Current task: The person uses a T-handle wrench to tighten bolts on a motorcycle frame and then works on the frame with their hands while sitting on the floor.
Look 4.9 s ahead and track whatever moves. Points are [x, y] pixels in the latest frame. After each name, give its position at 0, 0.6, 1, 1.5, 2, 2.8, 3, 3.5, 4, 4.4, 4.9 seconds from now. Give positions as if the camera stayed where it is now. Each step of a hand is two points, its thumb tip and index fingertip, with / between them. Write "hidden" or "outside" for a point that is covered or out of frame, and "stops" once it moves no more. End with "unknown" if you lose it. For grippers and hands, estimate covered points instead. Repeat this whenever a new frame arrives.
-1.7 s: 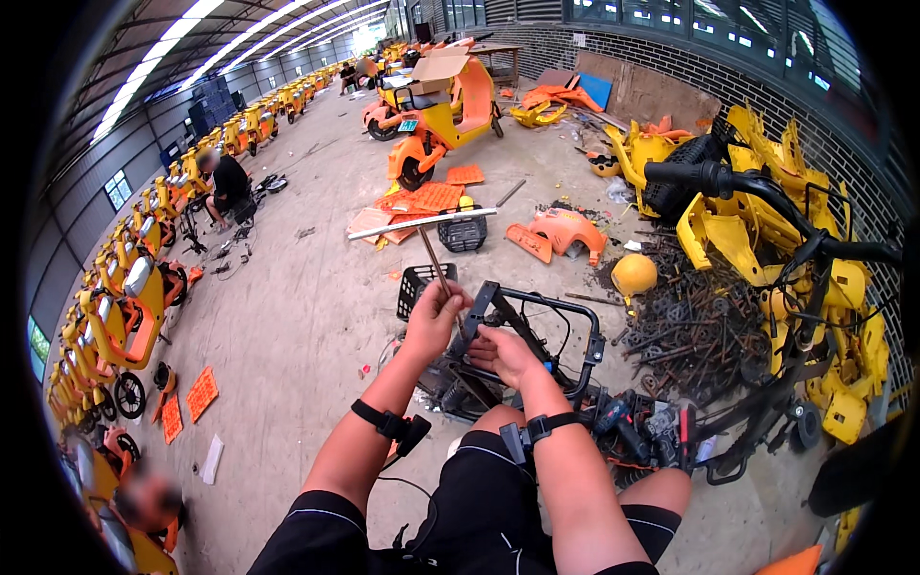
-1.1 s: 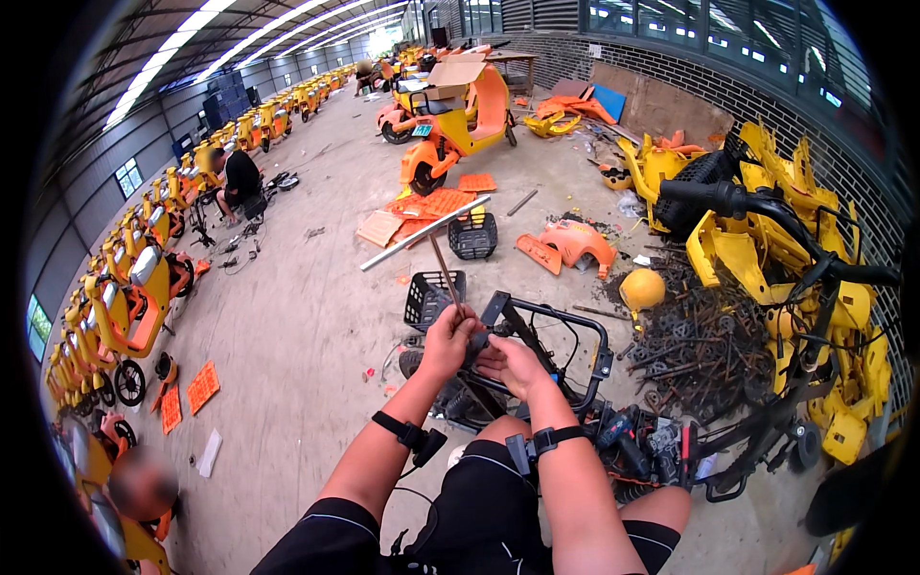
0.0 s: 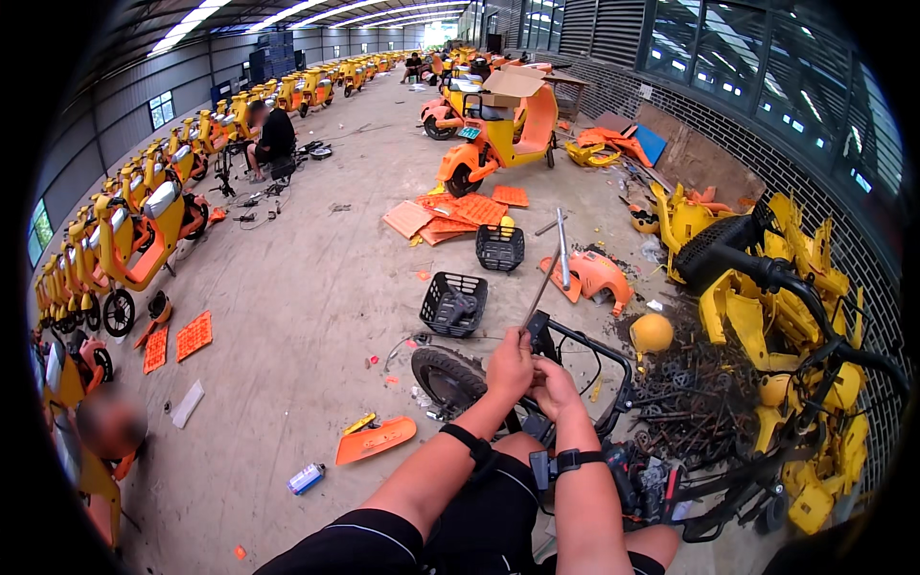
metal T-handle wrench: [543, 285] [542, 277] [557, 290] [573, 297] [531, 290] [540, 280] [540, 283] [533, 282] [541, 273] [553, 280] [553, 280]
right hand: [535, 360]/[524, 356] [537, 360]/[524, 355] [536, 359]/[523, 357] [537, 357]/[522, 355] [534, 358]/[524, 355] [538, 355]/[524, 356] [537, 355]/[525, 354] [535, 356]/[524, 356] [551, 337]/[524, 352] [546, 342]/[526, 352] [542, 344]/[529, 354]

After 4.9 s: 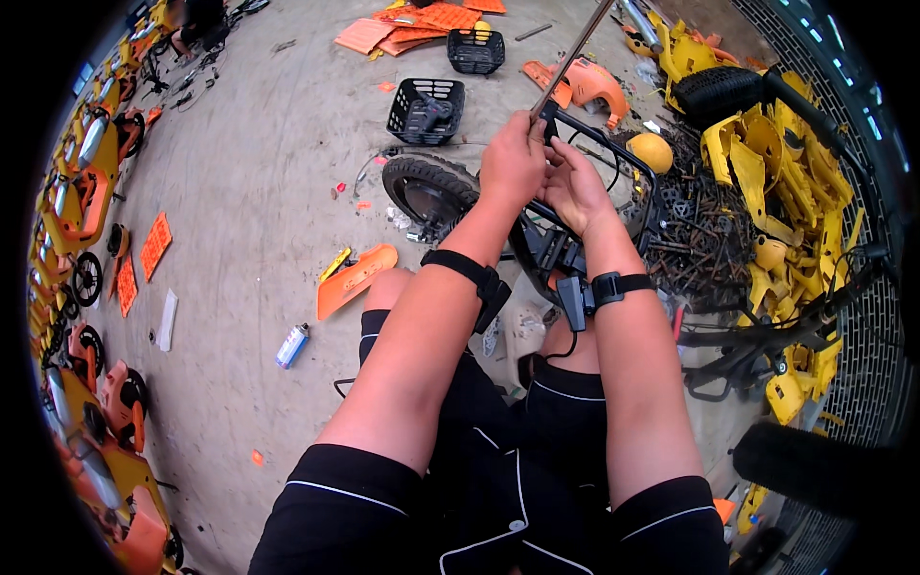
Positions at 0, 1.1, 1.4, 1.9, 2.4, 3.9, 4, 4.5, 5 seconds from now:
metal T-handle wrench: [571, 56] [546, 57] [575, 32] [568, 22] [545, 26] [554, 35] [555, 33] [547, 19] [537, 24]
left hand: [539, 123]/[532, 127] [532, 124]/[527, 131] [521, 114]/[526, 125] [518, 120]/[520, 127] [528, 129]/[519, 120] [521, 130]/[517, 128] [519, 131]/[514, 130] [535, 137]/[513, 128] [527, 138]/[521, 127]
right hand: [555, 137]/[537, 150] [581, 43]/[568, 20] [573, 34]/[550, 52] [563, 30]/[545, 48] [541, 53]/[520, 73] [560, 51]/[544, 88] [557, 53]/[539, 88] [541, 39]/[523, 53] [539, 34]/[517, 61]

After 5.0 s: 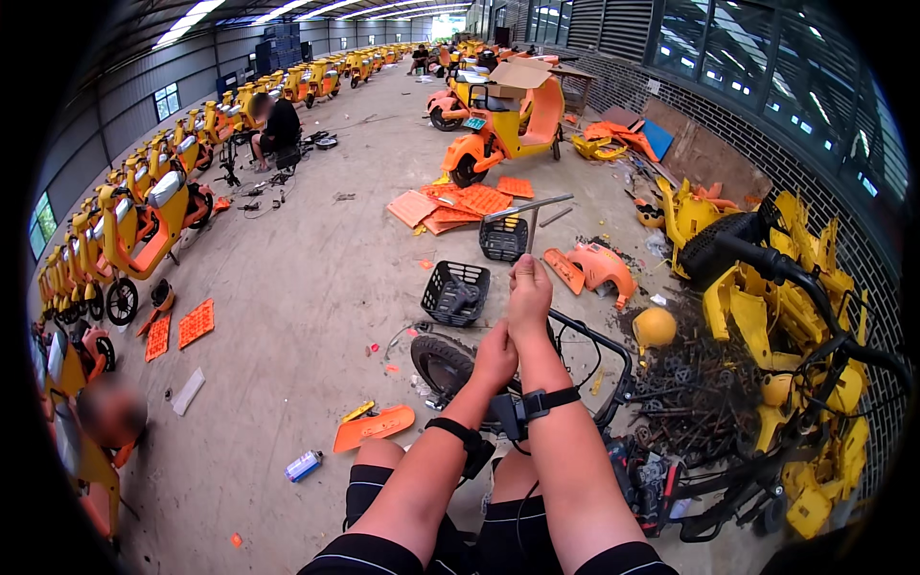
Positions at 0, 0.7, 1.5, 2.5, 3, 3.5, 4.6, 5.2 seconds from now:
metal T-handle wrench: [530, 241] [535, 258] [536, 261] [529, 283] [523, 289] [540, 277] [559, 263] [556, 266]
left hand: [521, 333]/[519, 324] [520, 333]/[518, 324] [521, 333]/[520, 328] [516, 326]/[519, 330] [513, 325]/[516, 330] [497, 340]/[507, 347] [503, 342]/[513, 349] [506, 341]/[515, 348]
right hand: [528, 254]/[513, 275] [539, 260]/[525, 284] [527, 200]/[525, 203] [549, 188]/[515, 193] [533, 198]/[530, 228] [584, 188]/[572, 219] [544, 297]/[531, 298] [550, 284]/[536, 288]

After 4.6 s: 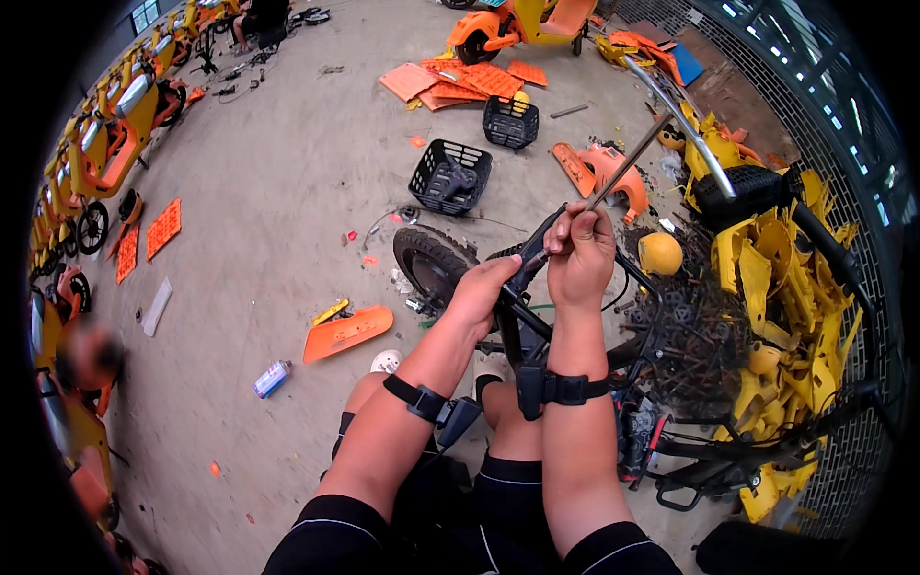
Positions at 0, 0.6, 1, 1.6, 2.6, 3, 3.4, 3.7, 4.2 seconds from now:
metal T-handle wrench: [621, 170] [613, 172] [611, 173] [610, 177] [607, 166] [605, 159] [639, 216] [615, 182] [593, 157]
right hand: [593, 212]/[571, 209] [599, 195]/[578, 195] [601, 198]/[572, 199] [593, 197]/[576, 190] [586, 201]/[569, 196] [588, 194]/[567, 191] [601, 230]/[581, 228] [579, 216]/[559, 222] [575, 198]/[555, 220]

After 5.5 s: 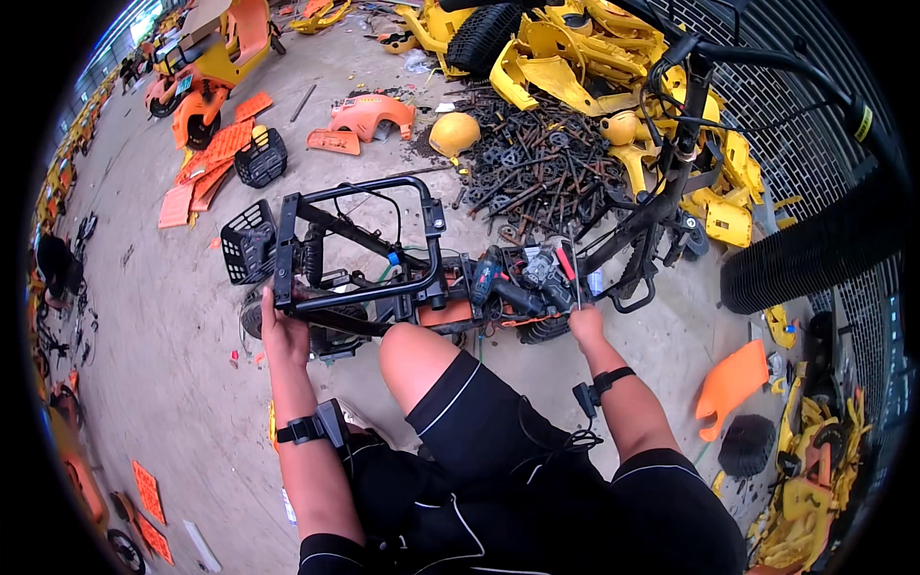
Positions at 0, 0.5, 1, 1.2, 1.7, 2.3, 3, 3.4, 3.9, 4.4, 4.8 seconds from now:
metal T-handle wrench: [578, 279] [556, 275] [550, 269] [545, 265] [545, 278] [532, 269] [529, 272] [517, 272] [525, 279] stops
left hand: [265, 288]/[283, 277] [265, 299]/[271, 276] [283, 293]/[281, 279] stops
right hand: [576, 306]/[575, 312] [563, 308]/[566, 301] [557, 304]/[559, 295] [554, 303]/[559, 293] [549, 313]/[549, 304] [548, 300]/[550, 286] [552, 303]/[553, 292] [540, 304]/[544, 298] [546, 313]/[554, 308] stops

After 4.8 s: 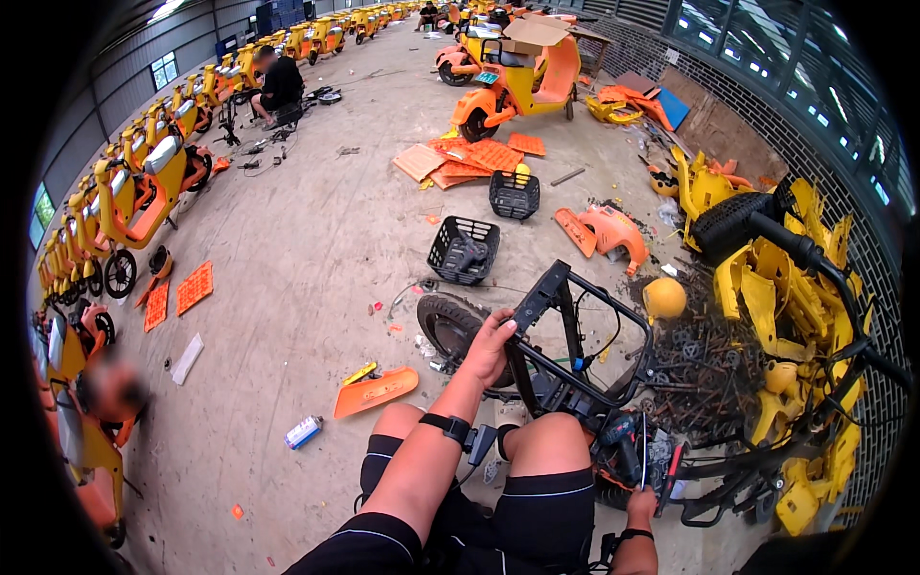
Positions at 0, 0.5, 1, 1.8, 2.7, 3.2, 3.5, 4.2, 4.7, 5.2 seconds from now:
left hand: [514, 323]/[513, 312] [513, 323]/[512, 311] [514, 323]/[513, 312] [510, 321]/[512, 309] [516, 360]/[502, 335] [515, 366]/[505, 341] [516, 368]/[503, 341] [505, 340]/[511, 333] [514, 306]/[527, 313] [521, 307]/[530, 312]
right hand: [639, 487]/[642, 490] [629, 490]/[634, 493] [625, 499]/[623, 505] [652, 436]/[657, 429] [536, 313]/[547, 301] [535, 317]/[538, 307] stops

